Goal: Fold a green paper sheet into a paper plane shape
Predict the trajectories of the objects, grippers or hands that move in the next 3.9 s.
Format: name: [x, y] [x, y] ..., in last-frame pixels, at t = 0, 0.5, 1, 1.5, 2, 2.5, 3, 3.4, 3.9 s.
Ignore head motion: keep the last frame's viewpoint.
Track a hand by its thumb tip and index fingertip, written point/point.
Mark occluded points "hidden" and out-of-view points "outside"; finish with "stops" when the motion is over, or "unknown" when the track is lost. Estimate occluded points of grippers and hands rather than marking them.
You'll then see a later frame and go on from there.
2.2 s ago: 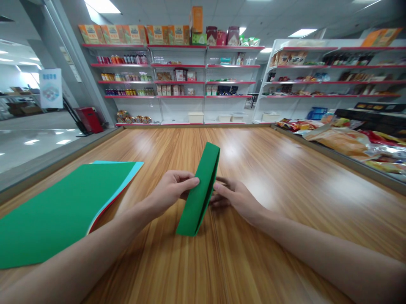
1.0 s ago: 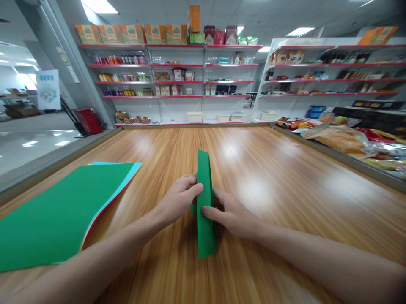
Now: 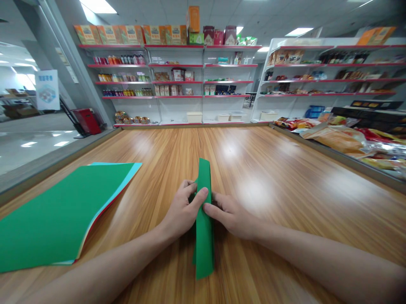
folded green paper sheet: [204, 213] [202, 215] [203, 221] [202, 224] [202, 224] [202, 224] [204, 227] stops
left hand: [206, 187]/[207, 199] [202, 186]/[203, 202] [208, 191]/[208, 210] [208, 194]/[206, 213] [208, 195]/[206, 213] [207, 194]/[203, 212] [210, 197]/[208, 216] stops
right hand: [203, 205]/[203, 211] [203, 207]/[201, 212] [210, 189]/[212, 206] [210, 189]/[215, 209] [210, 190]/[214, 211] [208, 193]/[215, 214] [215, 185]/[223, 209] [224, 177]/[225, 204] [215, 185]/[221, 209]

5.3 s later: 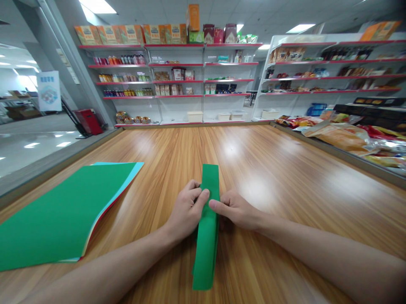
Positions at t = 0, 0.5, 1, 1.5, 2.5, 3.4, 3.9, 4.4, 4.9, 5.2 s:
folded green paper sheet: [207, 220] [209, 220] [209, 220] [210, 220] [209, 216] [210, 209] [209, 207] [210, 207] [206, 203] [206, 203]
left hand: [209, 191]/[209, 209] [209, 189]/[207, 208] [210, 190]/[207, 208] [209, 190]/[209, 207] [206, 187]/[205, 205] [210, 188]/[208, 208] [208, 187]/[206, 206] [208, 188]/[206, 206] [204, 185]/[201, 204] [203, 183]/[200, 202]
right hand: [209, 201]/[219, 227] [207, 208]/[221, 227] [211, 198]/[219, 227] [211, 199]/[220, 229] [207, 199]/[219, 227] [210, 198]/[222, 224] [208, 210]/[228, 223] [209, 201]/[224, 225] [208, 204]/[226, 226] [208, 206]/[223, 230]

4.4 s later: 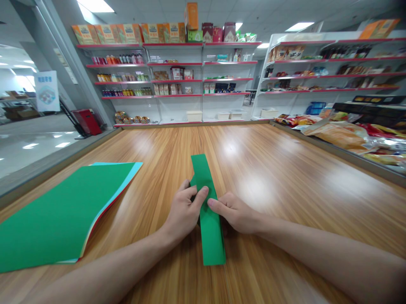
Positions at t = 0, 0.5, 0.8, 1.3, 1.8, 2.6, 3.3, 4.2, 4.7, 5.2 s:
folded green paper sheet: [209, 207] [205, 202] [205, 203] [202, 198] [199, 194] [194, 189] [191, 187] [208, 217] [211, 225] [203, 212]
left hand: [207, 187]/[205, 206] [203, 184]/[200, 204] [201, 183]/[199, 202] [198, 182]/[196, 200] [195, 182]/[192, 200] [189, 175]/[189, 194] [186, 174]/[185, 192] [205, 184]/[199, 199] [208, 185]/[203, 204] [198, 176]/[196, 191]
right hand: [208, 201]/[223, 225] [207, 204]/[225, 225] [207, 205]/[222, 229] [205, 214]/[225, 235] [203, 216]/[220, 242] [202, 216]/[219, 243] [203, 218]/[223, 243] [208, 212]/[225, 230] [210, 214]/[228, 232] [208, 217]/[228, 235]

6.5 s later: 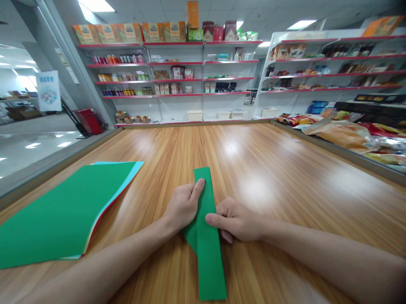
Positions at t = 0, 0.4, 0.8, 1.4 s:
folded green paper sheet: [206, 226] [206, 235] [207, 237] [208, 239]
left hand: [204, 179]/[195, 201] [209, 188]/[204, 211] [213, 193]/[213, 218] [217, 197]/[226, 217]
right hand: [205, 217]/[228, 241] [210, 206]/[223, 233] [211, 203]/[221, 231] [223, 178]/[230, 211]

